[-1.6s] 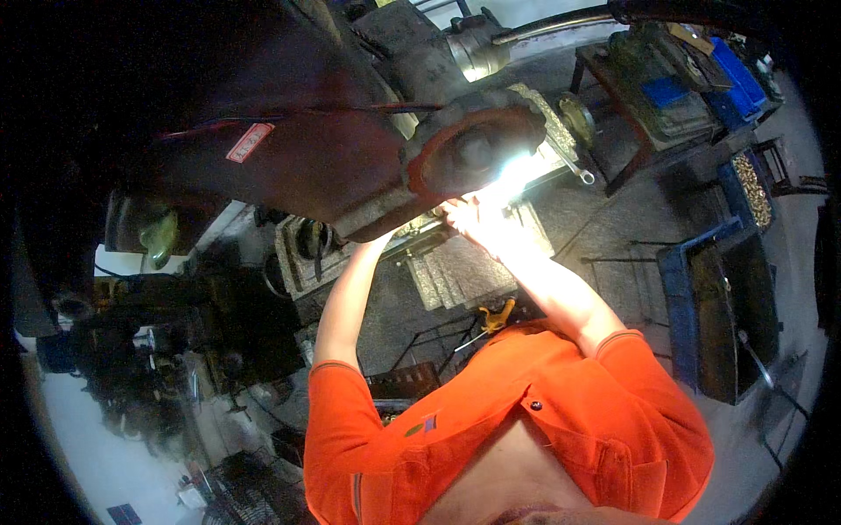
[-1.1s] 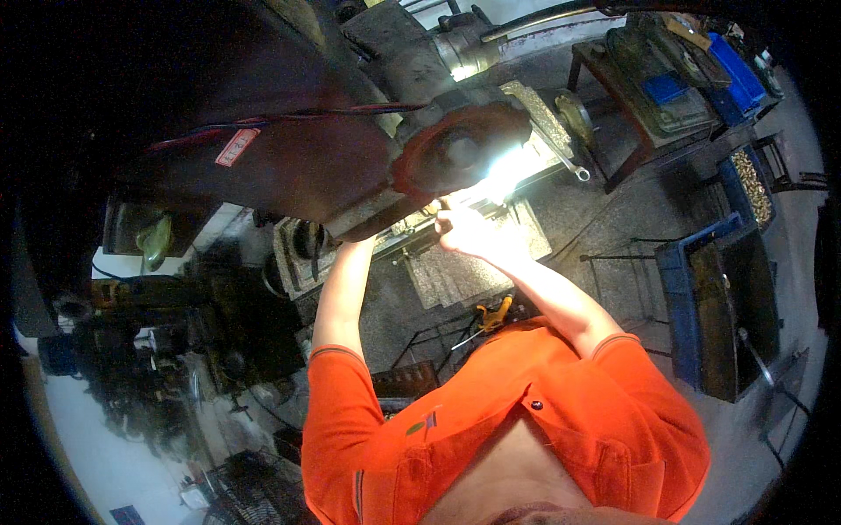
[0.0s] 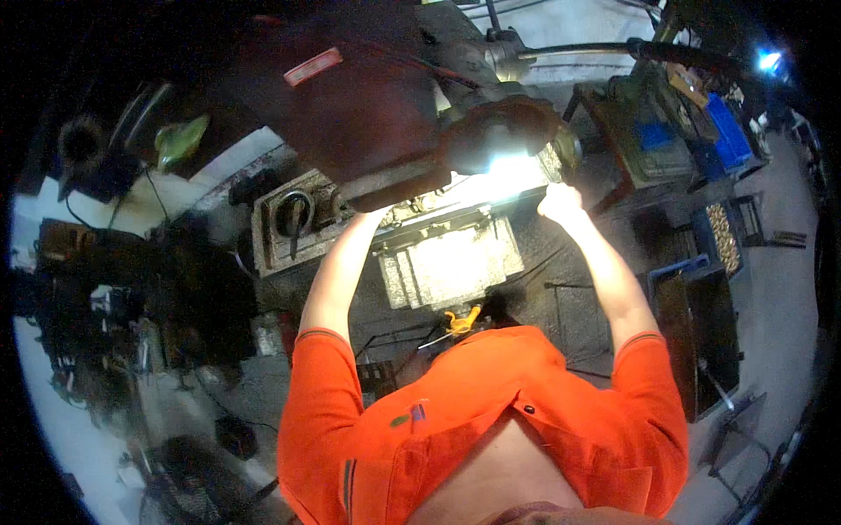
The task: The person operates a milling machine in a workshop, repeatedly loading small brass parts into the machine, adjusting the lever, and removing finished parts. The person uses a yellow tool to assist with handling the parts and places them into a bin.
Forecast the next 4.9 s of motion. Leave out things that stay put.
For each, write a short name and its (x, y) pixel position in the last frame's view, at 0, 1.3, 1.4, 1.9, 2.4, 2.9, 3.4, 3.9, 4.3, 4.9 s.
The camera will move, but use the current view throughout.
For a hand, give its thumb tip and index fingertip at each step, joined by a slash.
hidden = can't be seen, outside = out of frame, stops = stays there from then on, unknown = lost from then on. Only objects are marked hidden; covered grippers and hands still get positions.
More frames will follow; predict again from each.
steel wrench: (548, 175) (482, 182) (463, 190) (463, 190) (466, 177) (471, 173) (465, 172) (469, 183) (471, 173) (545, 166)
left hand: (405, 184)/(400, 166) (426, 214)/(411, 202) (445, 205)/(421, 197) (441, 194)/(427, 191) (439, 195)/(419, 195) (440, 194)/(422, 196) (438, 194)/(423, 198) (419, 235)/(413, 232) (377, 258)/(370, 244) (201, 158)/(167, 140)
right hand: (546, 209)/(552, 200) (546, 179)/(549, 174) (532, 149)/(531, 142) (537, 130)/(536, 123) (521, 187)/(527, 174) (515, 173)/(518, 161) (518, 169)/(526, 164) (508, 183)/(507, 161) (504, 177)/(503, 159) (554, 193)/(553, 175)

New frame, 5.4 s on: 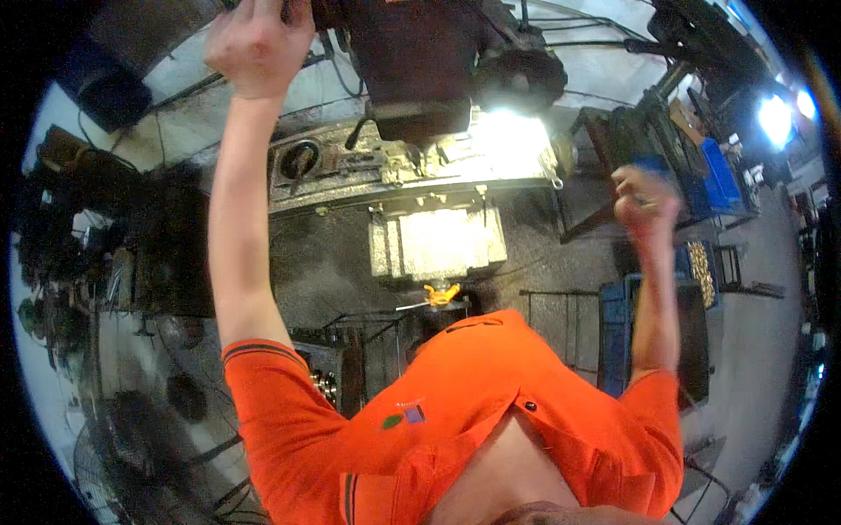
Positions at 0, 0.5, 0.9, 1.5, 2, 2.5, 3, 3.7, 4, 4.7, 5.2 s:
long feed lever with black grip: (650, 49) (680, 130) (605, 197) (592, 198) (577, 185) (565, 181) (555, 176) (548, 170) (545, 168) (539, 163) (530, 160)
left hand: outside (323, 145)/(319, 136) (408, 300)/(410, 294) (454, 358)/(454, 351) (454, 355)/(452, 347) (455, 357)/(450, 353) (454, 356)/(451, 353) (451, 359)/(449, 354) (450, 361)/(448, 355) (444, 368)/(442, 363) (440, 378)/(437, 374)
right hand: (629, 200)/(621, 176) (778, 286)/(786, 228) (624, 323)/(631, 278) (610, 322)/(609, 279) (592, 312)/(597, 273) (579, 299)/(585, 263) (565, 280)/(567, 270) (555, 266)/(559, 263) (552, 261)/(556, 259) (545, 250)/(547, 243) (539, 246)/(543, 231)

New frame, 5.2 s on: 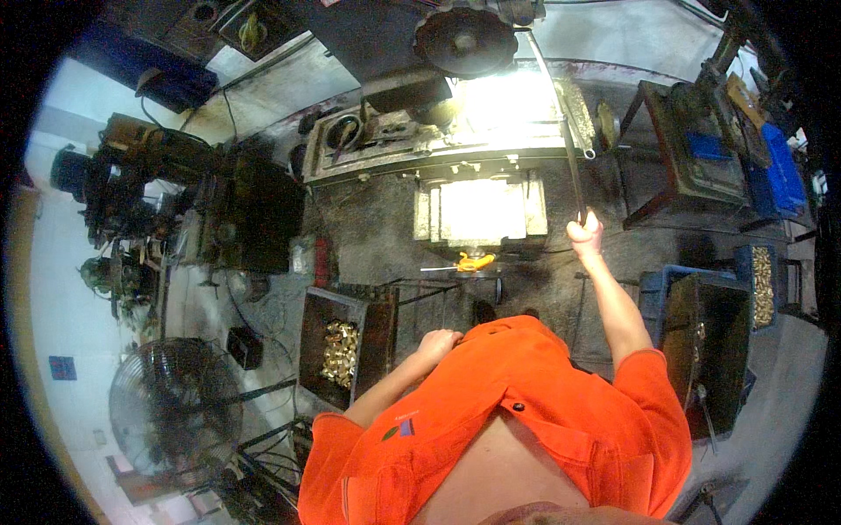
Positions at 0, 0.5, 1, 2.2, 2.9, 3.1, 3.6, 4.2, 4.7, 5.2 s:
yellow air blow gun: (473, 262) (473, 262) (473, 262) (473, 262) (511, 276) (515, 294) (487, 175) (502, 152) (489, 167) (499, 295)
long feed lever with black grip: (566, 131) (558, 121) (554, 116) outside stops
left hand: (459, 345)/(458, 341) (451, 360)/(449, 354) (388, 339)/(387, 328) (425, 208)/(421, 196) (478, 282)/(470, 272) (475, 289)/(469, 281) (436, 254)/(441, 245) (430, 303)/(436, 290) (426, 311)/(433, 298) (416, 262)/(420, 247)
right hand: (576, 222)/(582, 207) (569, 203)/(573, 203) (562, 190)/(567, 198) (601, 312)/(599, 289) (515, 302)/(500, 279) (522, 316)/(519, 307) (487, 200)/(500, 198) (496, 173)/(506, 181) (487, 191)/(499, 197) (505, 315)/(514, 310)

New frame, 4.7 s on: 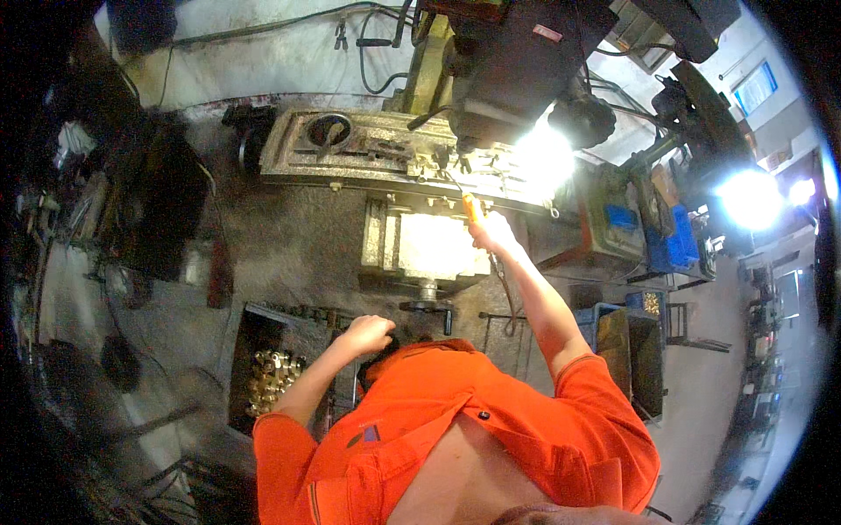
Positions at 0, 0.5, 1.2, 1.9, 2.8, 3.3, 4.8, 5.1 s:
yellow air blow gun: (470, 207) (475, 324) (435, 293) (427, 295) stops
steel wrench: (549, 198) (549, 198) (549, 198) (546, 184) (495, 178) (475, 178) (545, 192) (549, 202)
left hand: (388, 340)/(392, 328) (397, 288)/(402, 272) (424, 301)/(422, 295) (424, 314)/(418, 303) (409, 348)/(409, 335) (393, 358)/(393, 345) (390, 241)/(387, 230) (431, 154)/(422, 148)
right hand: (474, 229)/(479, 236) (488, 342)/(492, 337) (509, 268)/(505, 250) (544, 192)/(543, 198) (525, 197)/(519, 203) (487, 210)/(493, 209) (544, 220)/(544, 221) (555, 237)/(558, 227)

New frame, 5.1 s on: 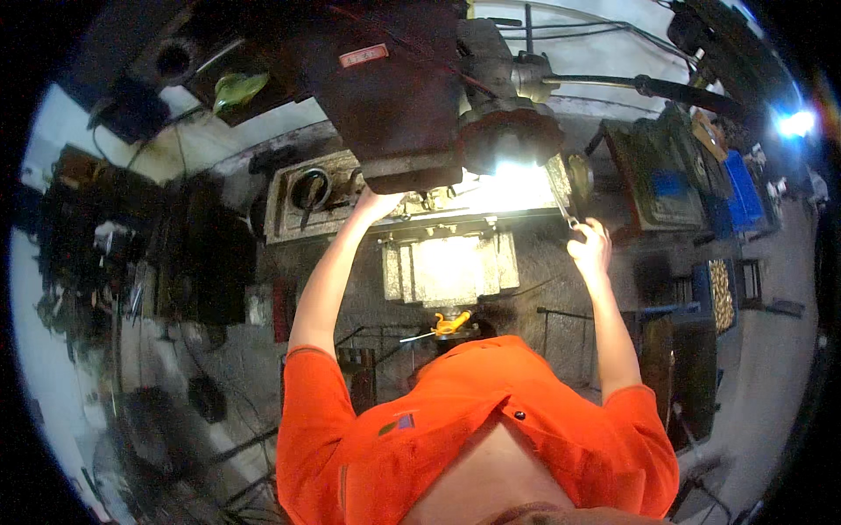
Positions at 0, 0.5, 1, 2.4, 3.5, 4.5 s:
small brass part: hidden hidden hidden (425, 200) (422, 189) (501, 325)
left hand: (407, 188)/(401, 180) (427, 186)/(421, 178) (426, 184)/(419, 178) (428, 204)/(424, 194) (421, 202)/(420, 199) (495, 343)/(496, 324)
right hand: (576, 243)/(578, 229) (566, 357)/(568, 352) (554, 372)/(557, 365) (546, 388)/(548, 380) (538, 411)/(541, 404) (521, 336)/(508, 329)

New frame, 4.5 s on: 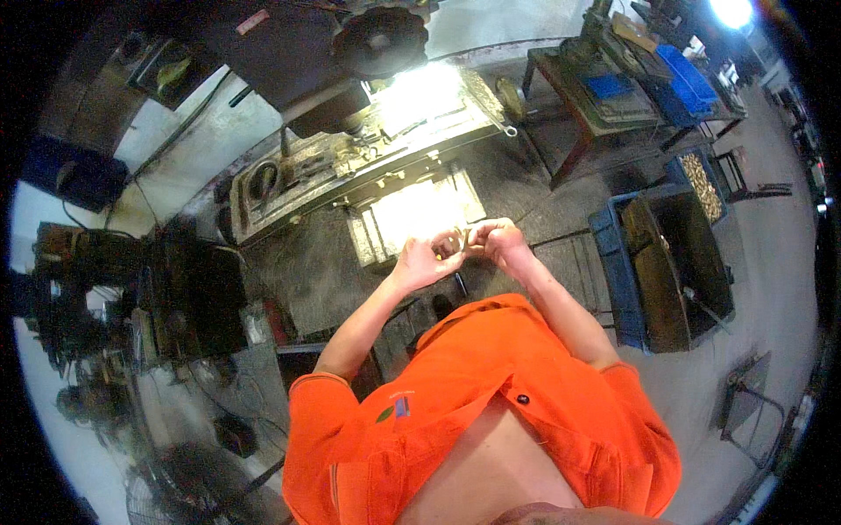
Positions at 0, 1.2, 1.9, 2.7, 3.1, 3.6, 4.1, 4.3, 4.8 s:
small brass part: (464, 238) (590, 205) hidden hidden hidden hidden hidden hidden hidden
small brass part: (439, 249) hidden (352, 141) (354, 143) (354, 140) (354, 146) (354, 154) stops
left hand: (462, 255)/(458, 238) (407, 206)/(406, 197) (361, 155)/(359, 154) (379, 154)/(373, 155) (379, 153)/(371, 160) (369, 164)/(371, 156) (368, 175)/(375, 156) (368, 175)/(377, 154) (412, 244)/(411, 231)
right hand: (488, 244)/(473, 240) (601, 225)/(591, 212) (673, 243)/(676, 250) (627, 273)/(623, 265) (618, 287)/(617, 279) (608, 292)/(607, 284) (598, 291)/(599, 281) (591, 292)/(590, 285) (586, 291)/(583, 282)

